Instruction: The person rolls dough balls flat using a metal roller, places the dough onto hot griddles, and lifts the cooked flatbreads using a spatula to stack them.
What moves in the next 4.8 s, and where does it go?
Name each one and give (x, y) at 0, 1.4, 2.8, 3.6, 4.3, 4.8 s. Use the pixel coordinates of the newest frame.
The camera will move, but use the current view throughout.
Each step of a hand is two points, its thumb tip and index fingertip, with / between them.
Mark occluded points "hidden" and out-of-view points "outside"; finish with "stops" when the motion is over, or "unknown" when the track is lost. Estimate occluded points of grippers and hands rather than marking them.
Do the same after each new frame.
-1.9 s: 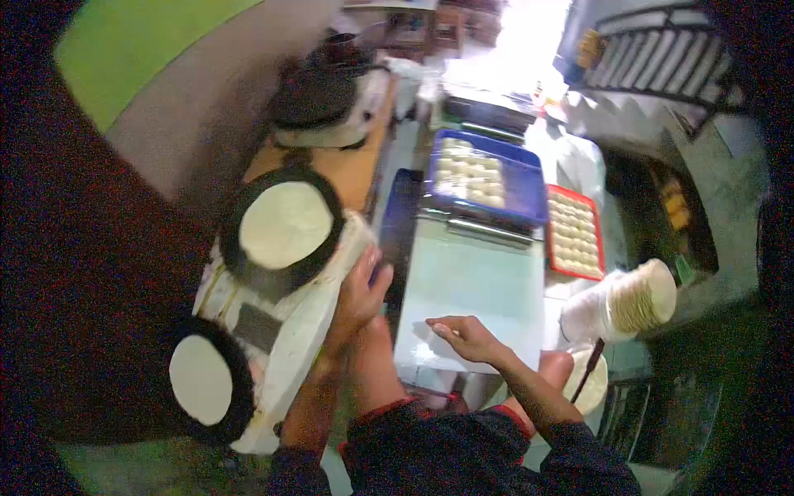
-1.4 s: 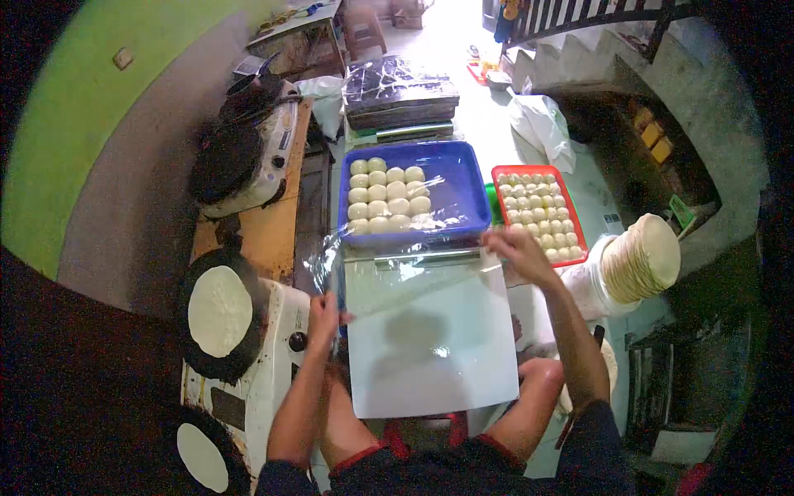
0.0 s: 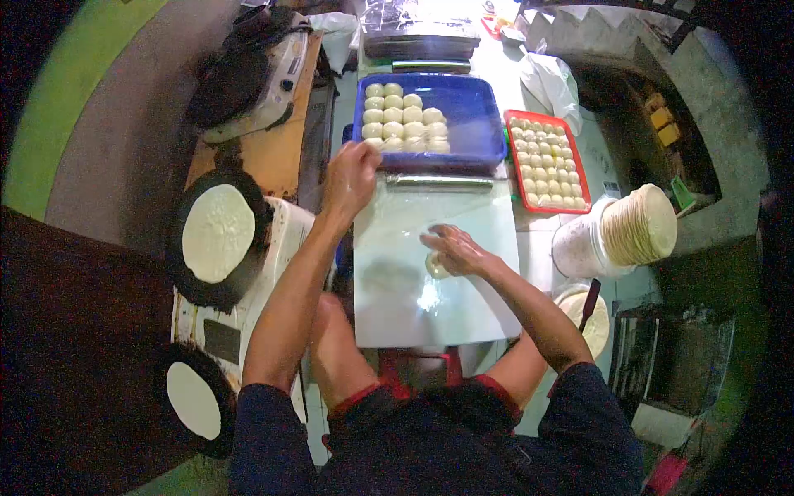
metal rolling pin: (439, 182) (428, 266) (437, 263) (433, 240) (449, 254) (433, 221)
clear plastic sheet: (416, 167) (433, 268) (436, 269) (436, 263) stops
left hand: (373, 159)/(373, 158) (414, 345)/(420, 334) (412, 344)/(417, 337) (411, 342)/(418, 335) (414, 343)/(421, 336) (420, 332)/(423, 328)
right hand: (433, 267)/(427, 240) (420, 277)/(409, 254) (425, 263)/(424, 248) (419, 241)/(420, 208) (440, 272)/(430, 247) (420, 234)/(412, 215)

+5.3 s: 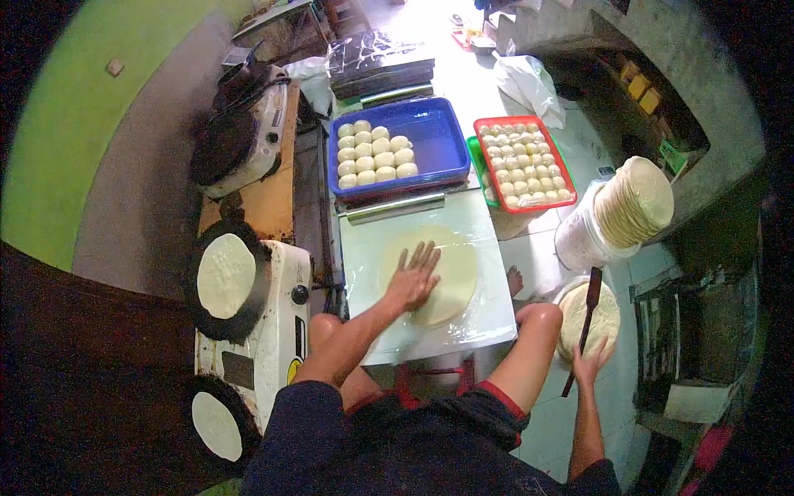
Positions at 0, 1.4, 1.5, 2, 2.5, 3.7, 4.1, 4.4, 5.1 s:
long dark spatula: (584, 329) (215, 285) (201, 288) (245, 324) (235, 299) (616, 356) (617, 331) (610, 330) (569, 318)
clear plastic sheet: (428, 275) (428, 275) (428, 275) (428, 275) (428, 275) (428, 275) (428, 275) (428, 275) (408, 205)
round flatbread: (226, 275) (198, 289) (198, 286) (204, 293) (216, 281) (591, 318) (581, 328) stops
left hand: (436, 274)/(435, 246) (307, 366)/(287, 347) (315, 366)/(296, 347) (328, 375)/(311, 355) (338, 376)/(320, 355) (573, 356)/(564, 338) (570, 396)/(579, 379) (468, 343)/(471, 320) (382, 130)/(378, 119)
right hand: (575, 347)/(610, 334) (246, 275)/(238, 270) (249, 275)/(239, 270) (336, 315)/(316, 306) (288, 297)/(274, 285) (605, 383)/(609, 379) (595, 379)/(591, 381) (585, 371)/(587, 371) (454, 241)/(454, 238)

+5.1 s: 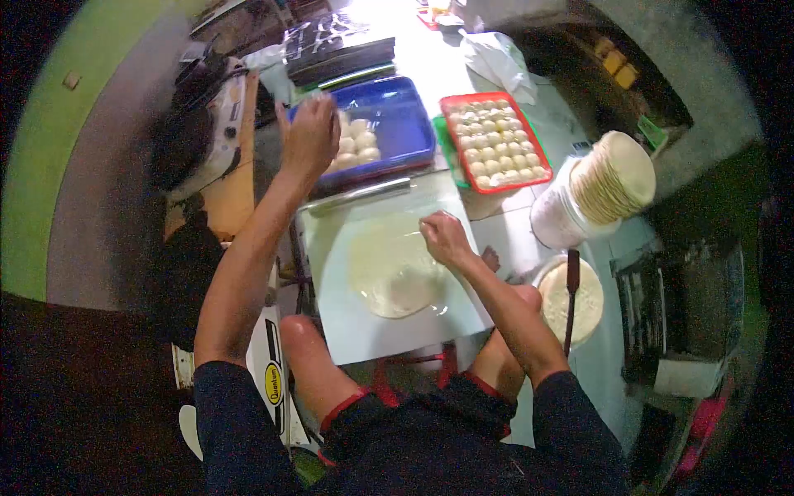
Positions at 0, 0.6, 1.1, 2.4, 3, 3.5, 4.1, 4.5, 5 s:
clear plastic sheet: (372, 192) (357, 140) (357, 140) (357, 140) (357, 140) (364, 182) (374, 247) (371, 235) (363, 223)
piece of pale dough: (397, 265) (399, 269) (398, 285) (189, 288) stops
piece of pale dough: (360, 128) (360, 128) (360, 128) (360, 128) (360, 128) (360, 128) (345, 113) (376, 266) (372, 289)
left hand: (335, 115)/(330, 103) (359, 237)/(357, 224) (369, 265)/(379, 272) (185, 289)/(174, 278) (226, 295)/(227, 276) (295, 234)/(303, 245) (341, 256)/(317, 238) (329, 236)/(324, 237) (324, 219)/(312, 213)
right hand: (422, 228)/(422, 225) (381, 228)/(379, 221) (415, 263)/(389, 247) (191, 289)/(178, 272) (248, 259)/(255, 253) (426, 126)/(423, 128) (341, 115)/(353, 107) (385, 270)/(377, 257) (352, 284)/(356, 242)

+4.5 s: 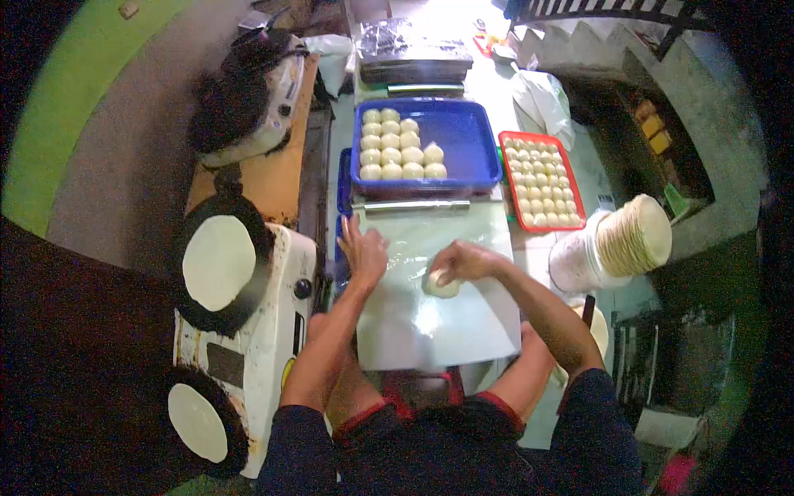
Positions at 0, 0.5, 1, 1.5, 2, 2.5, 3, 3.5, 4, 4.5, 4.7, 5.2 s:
metal rolling pin: (417, 205) (417, 205) (417, 205) (413, 222) (432, 271) (431, 312) (436, 281) (439, 280) (434, 275) (444, 289) (450, 282) (434, 240)
clear plastic sheet: (416, 248) (428, 238) (439, 288) (432, 289) (433, 289) (438, 288) (435, 287) (438, 286) (435, 286) (438, 288) (436, 289) (441, 283)
piece of pale dough: (442, 283) (430, 297) (442, 287) stops
left hand: (383, 242)/(377, 242) (418, 230)/(407, 221) (412, 312)/(408, 308) (419, 361)/(422, 353) (413, 363)/(420, 358) (417, 359)/(422, 357) (414, 363)/(420, 360) (416, 366)/(421, 355) (416, 365)/(421, 354) (416, 369)/(421, 358) (416, 368)/(422, 359) (436, 344)/(436, 330)
right hand: (441, 286)/(433, 273) (401, 294)/(412, 254) (473, 284)/(471, 271) (406, 233)/(397, 205) (420, 284)/(414, 259) (415, 327)/(410, 302) (420, 291)/(420, 263) (426, 282)/(430, 264) (426, 271)/(435, 239) (416, 309)/(410, 292) (435, 310)/(432, 301) (426, 253)/(426, 226)

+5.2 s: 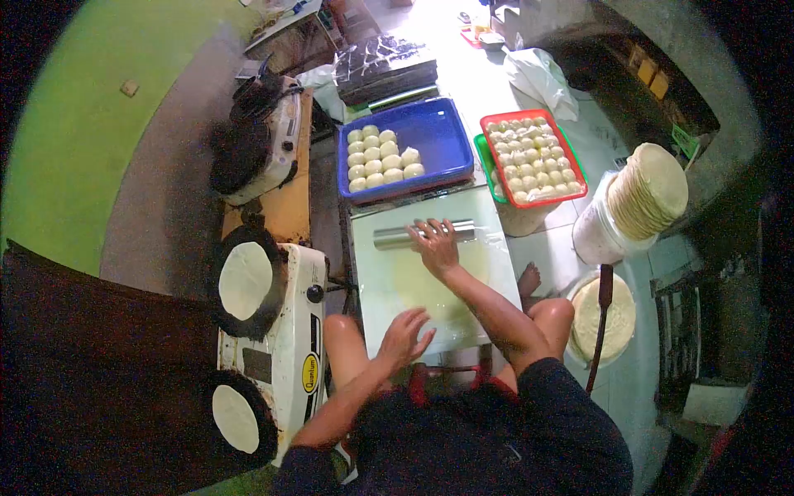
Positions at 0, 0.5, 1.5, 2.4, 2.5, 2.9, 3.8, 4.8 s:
metal rolling pin: (424, 234) (416, 205) stops
long dark spatula: (600, 326) (600, 326) (255, 413) (260, 401) (266, 403) (248, 412) (620, 365) (591, 324)
round flatbread: (236, 418) (236, 418) (236, 418) (237, 424) (238, 425) (225, 417) (612, 316) (598, 324)
left hand: (428, 330)/(427, 316) (445, 265)/(442, 237) (325, 422)/(316, 411) (257, 431)/(254, 431) (260, 432)/(261, 434) (251, 433)/(247, 425) (576, 318)/(575, 327) (501, 323)/(506, 303)
right hand: (413, 247)/(405, 222) (591, 353)/(624, 344) (281, 411)/(271, 407) (292, 399)/(273, 395) (297, 403)/(282, 397) (278, 412)/(258, 408) (622, 400)/(621, 391) (590, 372)/(590, 370)

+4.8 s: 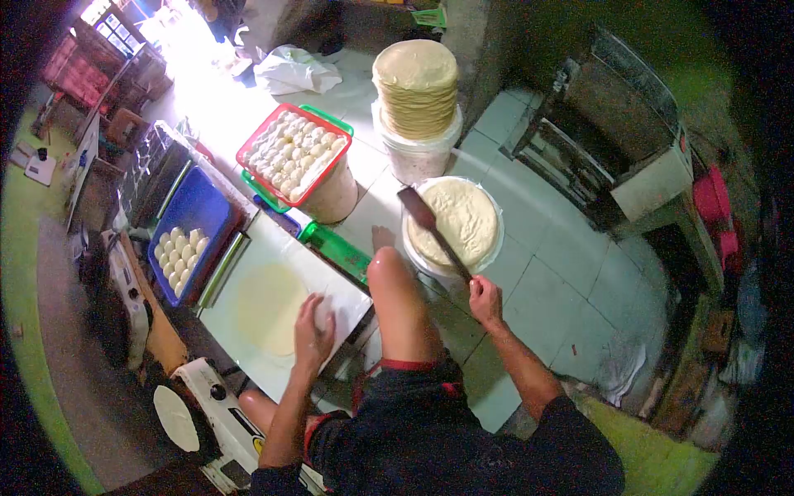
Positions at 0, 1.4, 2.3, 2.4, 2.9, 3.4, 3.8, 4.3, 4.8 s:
long dark spatula: (439, 239) (438, 203) stops
clear plastic sheet: (275, 308) (275, 308) (275, 308) (275, 308) (275, 308) (275, 308) (275, 308) (275, 308) (230, 312)
piece of pale dough: (272, 308) (274, 310) (261, 450) (256, 486) outside stops
left hand: (330, 315)/(320, 297) (245, 310)/(239, 303) (261, 450)/(271, 444) (242, 495)/(247, 487) outside outside outside (175, 309)/(192, 309) (219, 370)/(213, 379)
right hand: (474, 279)/(474, 276) (260, 283)/(253, 274) (226, 452)/(221, 455) (223, 482)/(217, 484) outside outside outside (243, 277)/(244, 271) (197, 236)/(208, 229)

